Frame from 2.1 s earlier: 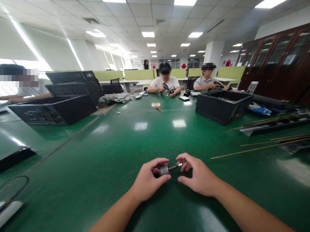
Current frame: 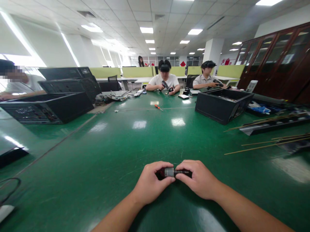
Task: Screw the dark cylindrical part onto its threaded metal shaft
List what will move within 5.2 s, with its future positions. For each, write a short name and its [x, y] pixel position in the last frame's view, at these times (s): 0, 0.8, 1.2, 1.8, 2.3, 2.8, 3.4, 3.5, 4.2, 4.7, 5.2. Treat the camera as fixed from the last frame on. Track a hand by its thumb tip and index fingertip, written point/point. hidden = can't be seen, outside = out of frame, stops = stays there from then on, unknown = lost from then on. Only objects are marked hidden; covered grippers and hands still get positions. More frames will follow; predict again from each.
grey cylindrical rotor with metal shaft: [170, 172] [169, 171] [169, 171] [169, 171] [169, 171] [169, 170] [168, 170] [168, 169] [166, 168] stops
small dark coil spring: [179, 172] [179, 171] [179, 171] [179, 170] [179, 170] [180, 169] [180, 169] [181, 169] [182, 167] stops
left hand: [173, 179]/[174, 169] [172, 178]/[173, 168] [172, 177]/[173, 167] [172, 177]/[173, 167] [172, 176]/[173, 167] [171, 176]/[173, 166] [170, 175]/[171, 165] [170, 175]/[171, 165] [169, 174]/[170, 164] [169, 173]/[169, 163] [168, 172]/[167, 162]
right hand: [177, 176]/[175, 176] [177, 175]/[175, 176] [178, 174]/[176, 175] [179, 174]/[177, 173] [179, 174]/[178, 174] [179, 174]/[178, 173] [179, 172]/[177, 173] [179, 171]/[177, 173] [180, 170]/[179, 172] stops

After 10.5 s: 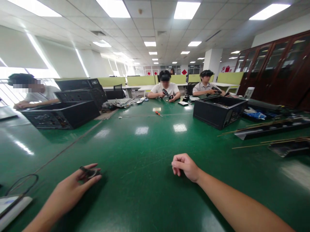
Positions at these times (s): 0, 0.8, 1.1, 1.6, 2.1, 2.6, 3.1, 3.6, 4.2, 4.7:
grey cylindrical rotor with metal shaft: [91, 173] [165, 167] [165, 166] [166, 166] stops
left hand: [110, 171]/[106, 163] [168, 173]/[169, 164] [169, 173]/[169, 164] [169, 171]/[169, 164] [169, 171]/[169, 163] [169, 171]/[168, 163] stops
right hand: [171, 165]/[176, 170] [177, 175]/[170, 165] [174, 173]/[170, 166] [172, 169]/[170, 168] [172, 169]/[171, 168] [173, 168]/[172, 168] stops

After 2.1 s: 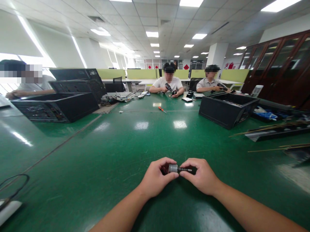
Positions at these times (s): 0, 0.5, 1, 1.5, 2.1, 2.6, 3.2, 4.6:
grey cylindrical rotor with metal shaft: [174, 168] [174, 168] [173, 167] [173, 168] [173, 167] [172, 166] [171, 165] [169, 164]
left hand: [178, 175]/[177, 166] [177, 175]/[176, 165] [177, 174]/[176, 165] [177, 174]/[176, 164] [177, 174]/[176, 164] [176, 173]/[175, 163] [176, 172]/[174, 162] [175, 170]/[172, 160]
right hand: [181, 173]/[180, 172] [181, 172]/[180, 171] [182, 171]/[181, 170] [182, 170]/[182, 170] [183, 170]/[182, 171] [183, 170]/[183, 170] [183, 166]/[185, 172] [185, 162]/[187, 171]

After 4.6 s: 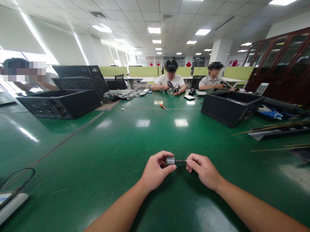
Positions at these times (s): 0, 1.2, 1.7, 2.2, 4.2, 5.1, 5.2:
grey cylindrical rotor with metal shaft: [171, 161] [154, 150] [117, 167] [39, 202] [116, 171] [178, 168] [176, 165]
small dark coil spring: [187, 162] [193, 153] [196, 155] [195, 160] hidden [187, 167] [185, 164]
left hand: [176, 168]/[174, 158] [158, 153]/[157, 147] unknown
right hand: [186, 160]/[188, 169] [195, 147]/[196, 161] [196, 149]/[200, 164] [193, 153]/[195, 168] [188, 187]/[194, 182] [185, 176]/[184, 170] [183, 174]/[182, 169]

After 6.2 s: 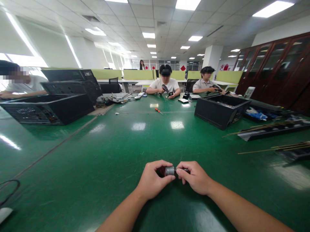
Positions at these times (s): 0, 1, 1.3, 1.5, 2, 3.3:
right hand: [177, 171]/[179, 179] [177, 170]/[178, 177] [177, 176]/[178, 176] [177, 171]/[179, 176] [177, 169]/[179, 177] [179, 170]/[176, 170]

